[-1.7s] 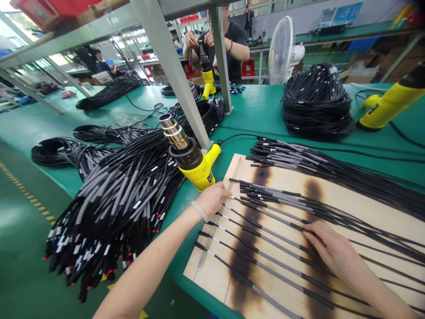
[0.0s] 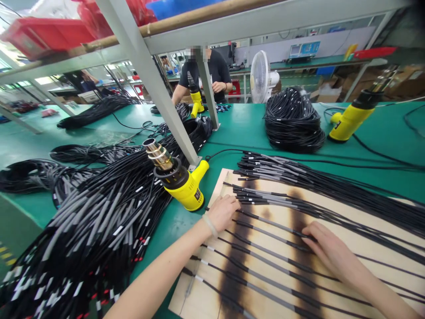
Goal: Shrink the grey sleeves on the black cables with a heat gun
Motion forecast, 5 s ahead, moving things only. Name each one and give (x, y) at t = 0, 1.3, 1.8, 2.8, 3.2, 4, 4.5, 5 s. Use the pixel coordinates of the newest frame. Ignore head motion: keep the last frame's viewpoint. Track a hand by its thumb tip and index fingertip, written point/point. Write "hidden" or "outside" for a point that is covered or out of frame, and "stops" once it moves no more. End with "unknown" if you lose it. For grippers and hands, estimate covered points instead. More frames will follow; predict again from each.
black cable with grey sleeve: (274, 224) (271, 227) (277, 224) (265, 220) (267, 221) stops
black cable with grey sleeve: hidden hidden hidden hidden hidden (271, 200) (274, 205) (269, 209)
left hand: (235, 211)/(239, 213) (228, 214)/(237, 218) (222, 205)/(231, 208) (217, 203)/(224, 204) (217, 205)/(223, 206) (244, 201)/(243, 205) (248, 197)/(248, 200) (219, 192)/(225, 194)
right hand: (307, 239)/(303, 238) (308, 247)/(307, 248) (313, 243)/(311, 239) (292, 233)/(289, 232) (297, 233)/(294, 233) (320, 221)/(318, 218) (316, 225)/(317, 227) (300, 223)/(299, 224)

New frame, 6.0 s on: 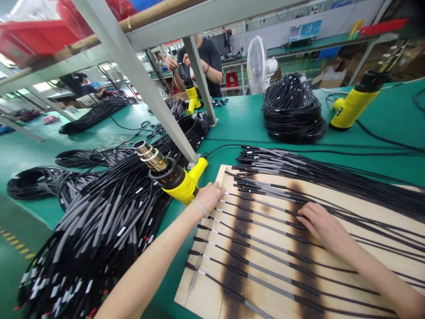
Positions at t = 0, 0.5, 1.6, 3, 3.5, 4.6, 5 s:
black cable with grey sleeve: (269, 205) (269, 214) stops
black cable with grey sleeve: hidden (272, 192) (272, 194) (269, 204) stops
black cable with grey sleeve: hidden hidden hidden (272, 182) (272, 193) (269, 197) (270, 197)
left hand: (217, 194)/(224, 194) (245, 189)/(245, 194) (228, 184)/(230, 187) (243, 179)/(245, 182) (233, 183)/(239, 184) (218, 185)/(227, 186) (218, 186)/(226, 187)
right hand: (300, 217)/(298, 217) (309, 206)/(307, 202) (306, 205)/(302, 205) (302, 199)/(299, 198) (309, 207)/(304, 206) (290, 205)/(286, 205) (301, 208)/(298, 209)

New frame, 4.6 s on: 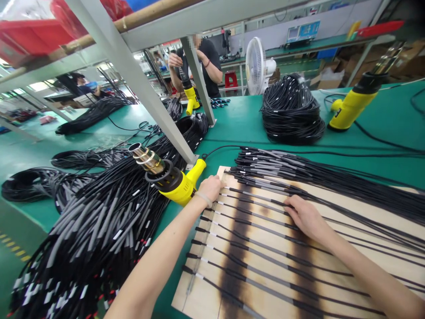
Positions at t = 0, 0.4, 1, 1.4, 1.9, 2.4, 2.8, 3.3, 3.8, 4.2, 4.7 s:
black cable with grey sleeve: hidden hidden (272, 185) (271, 188) (270, 190) (269, 193) (270, 192) (269, 190) stops
left hand: (217, 187)/(226, 187) (217, 188)/(225, 189) (243, 180)/(245, 183) (243, 181)/(245, 183) (223, 179)/(227, 179) (220, 179)/(226, 179) (221, 181)/(226, 182) (231, 179)/(237, 179) (243, 176)/(243, 180) (252, 176)/(249, 179) (250, 174)/(248, 177)
right hand: (289, 207)/(285, 208) (301, 211)/(297, 212) (312, 201)/(304, 194) (307, 202)/(303, 200) (296, 201)/(292, 202) (289, 200)/(285, 200) (294, 198)/(289, 199) (297, 198)/(290, 195) (320, 192)/(313, 184) (308, 189)/(300, 182) (300, 190)/(292, 191)

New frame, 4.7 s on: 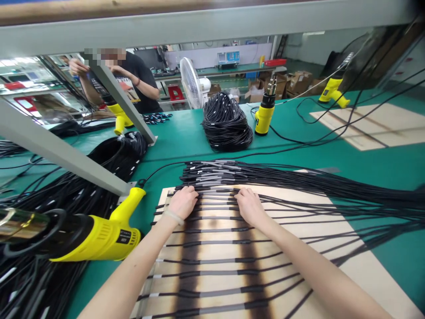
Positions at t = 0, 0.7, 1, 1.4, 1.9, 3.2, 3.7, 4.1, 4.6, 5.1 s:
black cable with grey sleeve: (218, 203) (218, 203) (218, 203) (218, 193) (218, 195) (212, 199) (216, 199) (217, 198) hidden hidden
left hand: (196, 197)/(196, 200) (192, 200)/(195, 203) (194, 194)/(198, 196) (189, 194)/(195, 191) (179, 197)/(183, 198) (163, 205)/(173, 203) (166, 206)/(173, 206) (165, 207)/(172, 206) (163, 205)/(171, 205) (162, 205)/(169, 207)
right hand: (241, 199)/(236, 202) (233, 196)/(228, 200) (231, 188)/(227, 192) (232, 192)/(232, 193) (235, 196)/(235, 197) (223, 200)/(223, 202) (230, 198)/(229, 200) (236, 198)/(236, 200) (223, 186)/(220, 186) (220, 187)/(221, 190)

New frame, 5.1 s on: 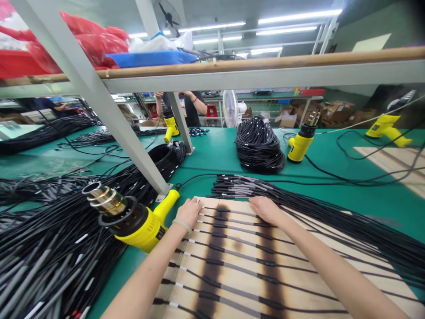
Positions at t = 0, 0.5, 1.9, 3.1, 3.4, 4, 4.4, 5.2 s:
black cable with grey sleeve: (242, 222) (242, 222) (242, 222) (242, 222) (242, 222) (242, 222) (242, 222) (246, 239)
black cable with grey sleeve: (242, 214) (242, 214) (242, 214) (242, 214) (242, 214) (247, 231) stops
left hand: (196, 208)/(200, 212) (195, 208)/(198, 211) (191, 213)/(191, 203) (192, 217)/(189, 210) (192, 217)/(189, 210) (192, 218)/(192, 210) (193, 218)/(191, 210) (193, 226)/(188, 216)
right hand: (250, 205)/(251, 208) (248, 200)/(246, 202) (286, 235)/(285, 238) (266, 225)/(267, 225) (266, 225)/(267, 222) (266, 238)/(269, 238) (268, 235)/(269, 236) (262, 247)/(262, 245)

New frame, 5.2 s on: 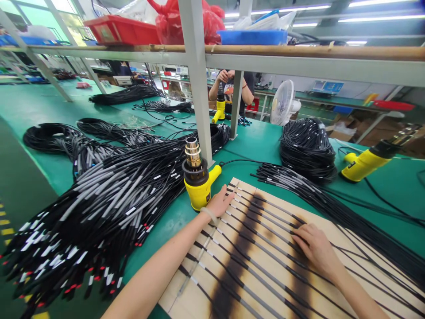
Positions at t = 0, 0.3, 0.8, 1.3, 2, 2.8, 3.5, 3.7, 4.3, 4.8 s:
black cable with grey sleeve: (272, 250) (272, 250) (272, 250) (272, 250) (272, 250) (259, 251) (255, 257) stops
black cable with grey sleeve: (274, 236) (274, 236) (274, 236) (274, 236) (266, 241) (260, 245) stops
black cable with grey sleeve: (276, 228) (276, 228) (272, 231) (271, 233) (267, 234) stops
left hand: (234, 195)/(227, 186) (234, 195)/(228, 187) (233, 202)/(226, 191) (230, 207)/(224, 194) (224, 213)/(222, 200) (219, 221)/(219, 205) (212, 235)/(212, 215) (210, 235)/(211, 215) (207, 248)/(207, 222) (198, 263)/(199, 232)
right hand: (294, 236)/(292, 235) (294, 237)/(293, 238) (287, 243)/(285, 241) (285, 244)/(283, 239) (278, 251)/(277, 253) (270, 256)/(268, 258) (262, 271)/(258, 274) (262, 273)/(258, 272) (254, 277)/(252, 281) (247, 301)/(243, 300)

